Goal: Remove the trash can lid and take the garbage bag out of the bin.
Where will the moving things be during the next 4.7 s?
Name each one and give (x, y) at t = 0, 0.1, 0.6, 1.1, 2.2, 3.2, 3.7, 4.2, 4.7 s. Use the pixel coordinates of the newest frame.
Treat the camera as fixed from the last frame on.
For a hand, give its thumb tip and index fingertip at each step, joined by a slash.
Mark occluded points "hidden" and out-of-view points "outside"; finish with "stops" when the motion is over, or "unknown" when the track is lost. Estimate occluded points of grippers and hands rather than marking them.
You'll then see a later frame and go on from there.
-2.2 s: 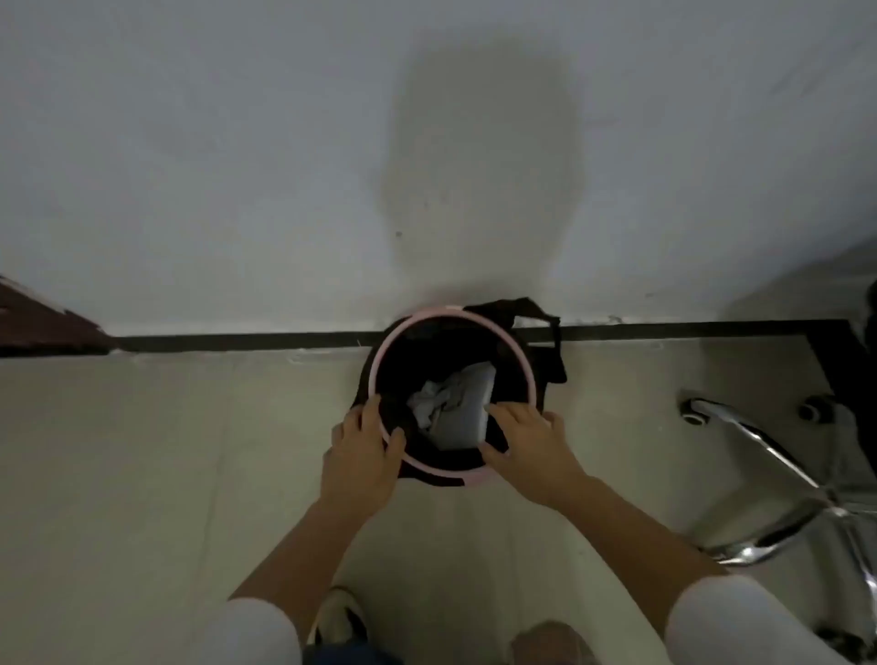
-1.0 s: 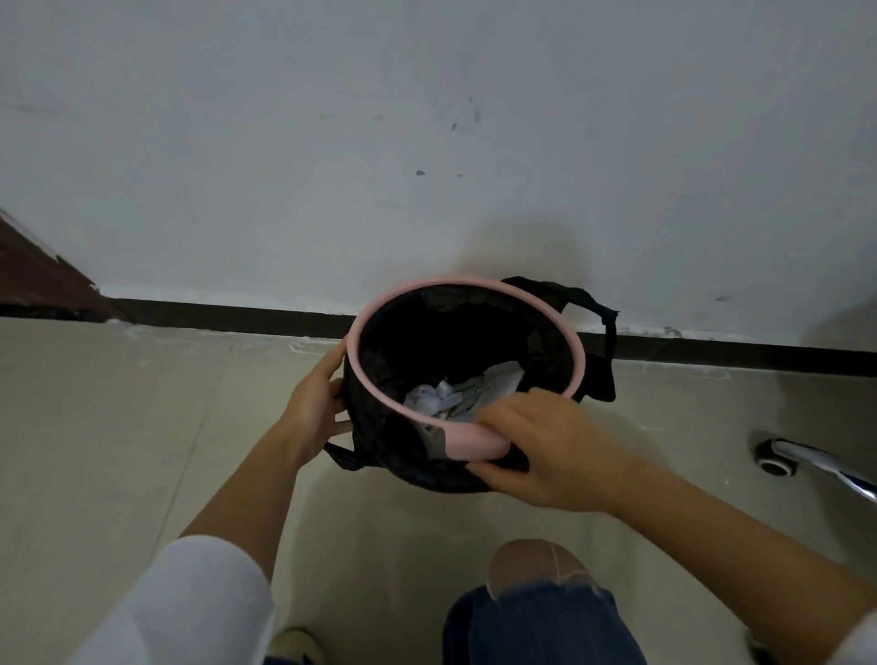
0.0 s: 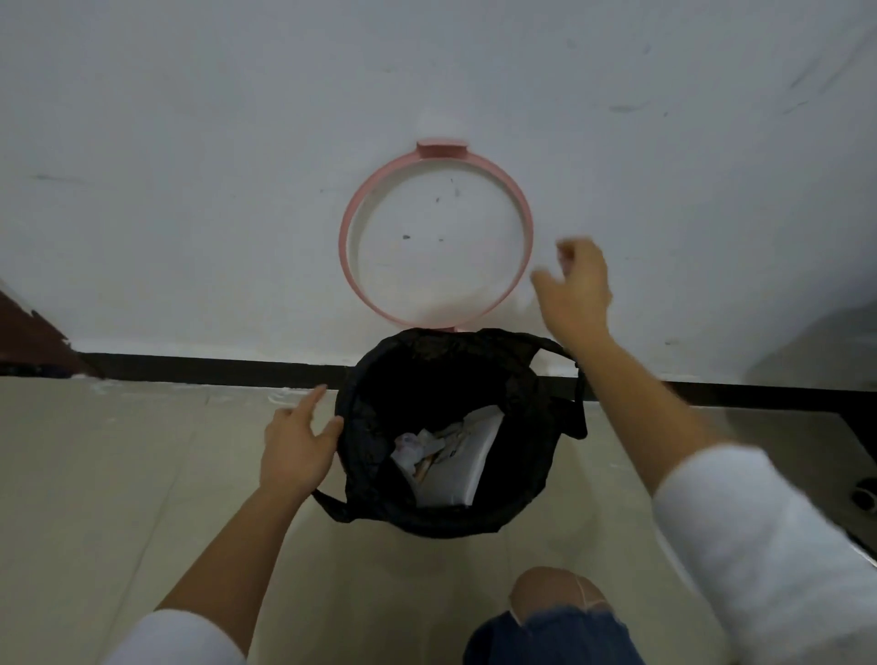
filled black garbage bag: (447, 431) (447, 431) (448, 425) (445, 431) (437, 421) (441, 452) (439, 457) (439, 443) (439, 446)
left hand: (339, 412)/(322, 383) (320, 416)/(277, 400) (363, 485)/(371, 488) (368, 504)/(369, 503) (346, 335)/(346, 334) (438, 357)/(452, 385) (407, 397)/(427, 386) (425, 374)/(425, 370) (371, 408)/(363, 432)
right hand: (536, 270)/(555, 249) (578, 348)/(593, 344) (568, 420)/(559, 418) (519, 470)/(535, 453) (532, 304)/(526, 293) (474, 379)/(468, 381) (442, 381)/(445, 419) (465, 359)/(453, 362) (533, 389)/(526, 398)

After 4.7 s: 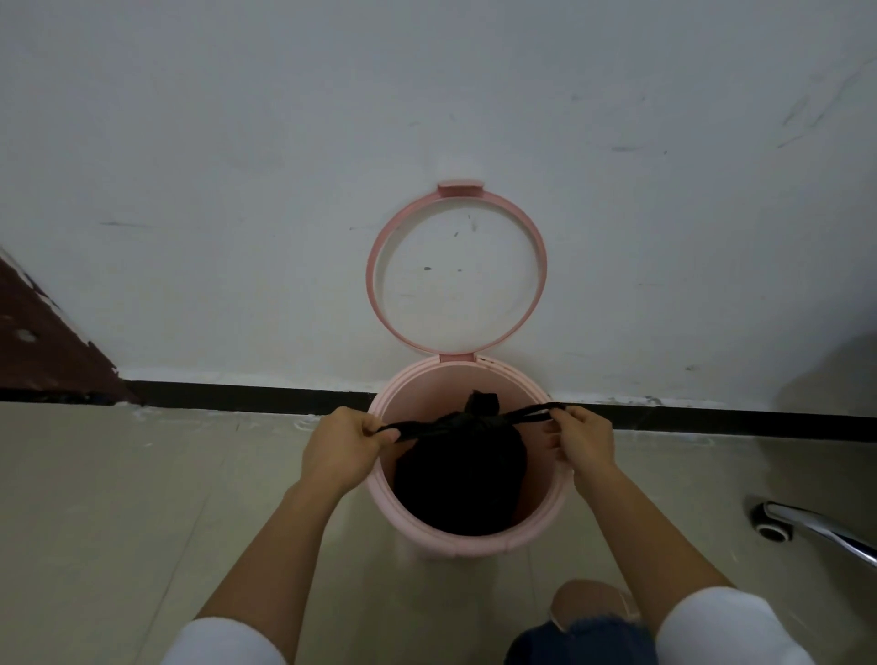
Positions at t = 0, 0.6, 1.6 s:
filled black garbage bag: (460, 469) (458, 478) (471, 370)
left hand: (396, 428)/(388, 451) (344, 442)/(343, 457) (376, 258)/(374, 248)
right hand: (552, 411)/(545, 419) (608, 432)/(600, 428) (491, 266)/(476, 253)

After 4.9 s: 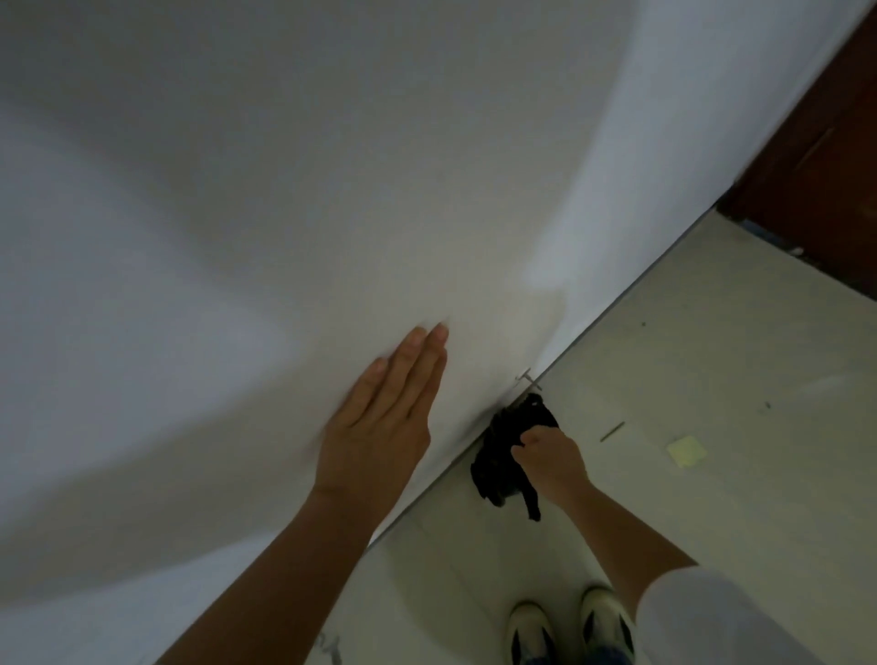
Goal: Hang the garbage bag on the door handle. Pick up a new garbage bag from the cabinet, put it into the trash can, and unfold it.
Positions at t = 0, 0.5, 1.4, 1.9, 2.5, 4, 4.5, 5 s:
filled black garbage bag: (507, 455) (595, 576) hidden hidden hidden hidden hidden hidden
left hand: (408, 405)/(426, 338) (599, 513)/(570, 395) unknown
right hand: (519, 446)/(529, 458) (730, 565)/(725, 522) unknown

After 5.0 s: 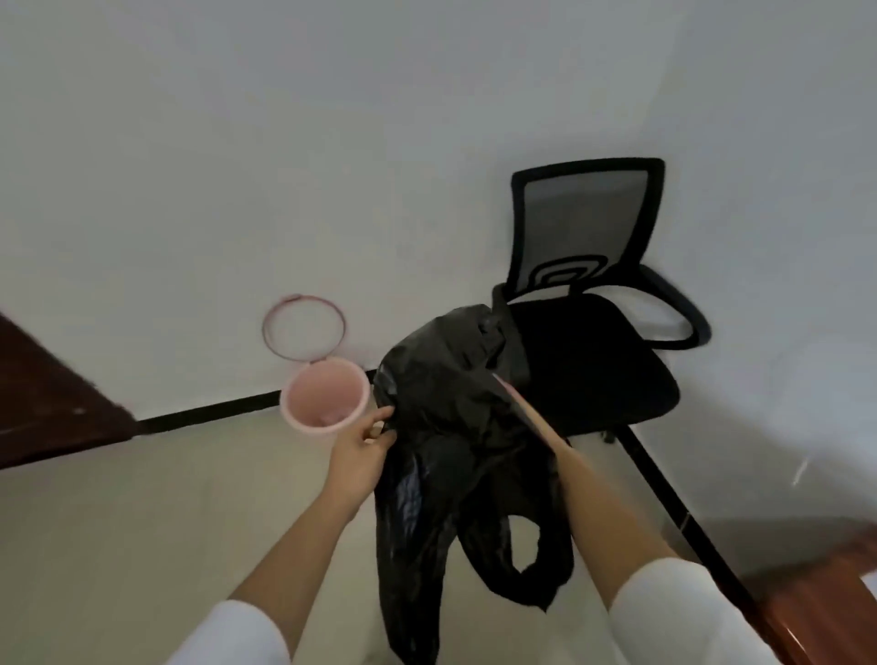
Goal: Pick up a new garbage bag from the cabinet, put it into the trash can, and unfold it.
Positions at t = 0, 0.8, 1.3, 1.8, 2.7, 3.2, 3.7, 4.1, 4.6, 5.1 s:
empty black garbage bag: (459, 432) (314, 335) (319, 384) (321, 406) (315, 398) (316, 391) (315, 392) (310, 387) (317, 391) (323, 400)
left hand: (391, 432)/(398, 408) (276, 350)/(255, 343) (281, 389)/(290, 379) (303, 390)/(300, 377) (288, 382)/(288, 387) (280, 376)/(281, 381) (259, 392)/(264, 391) (300, 391)/(297, 389) (298, 423)/(302, 422) (285, 434)/(290, 429)
right hand: (498, 367)/(477, 385) (337, 324)/(340, 326) (322, 360)/(324, 351) (317, 389)/(319, 391) (338, 363)/(332, 363) (338, 354)/(342, 355) (358, 348)/(356, 350) (339, 382)/(336, 382) (360, 398)/(361, 400) (370, 393)/(365, 393)

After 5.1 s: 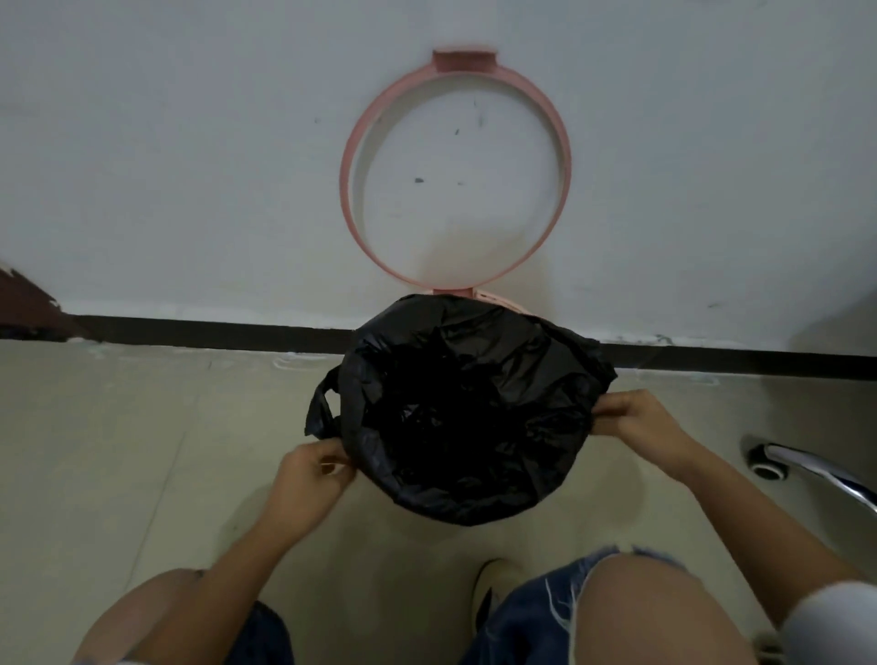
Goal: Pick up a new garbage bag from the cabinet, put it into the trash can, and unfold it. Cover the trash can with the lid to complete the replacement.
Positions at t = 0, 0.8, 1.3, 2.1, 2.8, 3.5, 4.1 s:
pink ring-shaped trash can lid: (456, 177) (456, 177) (456, 177) (456, 177) (470, 206) (468, 398) (463, 357)
left hand: (350, 470)/(366, 466) (384, 312)/(395, 319) (388, 317)/(394, 334) (373, 307)/(396, 331) (351, 355)/(374, 363) (376, 409)/(371, 403) (368, 346)/(369, 318)
right hand: (593, 430)/(578, 424) (519, 293)/(522, 303) (537, 338)/(523, 332) (541, 273)/(557, 259) (584, 186)/(595, 162) (558, 413)/(561, 369) (547, 361)/(552, 345)

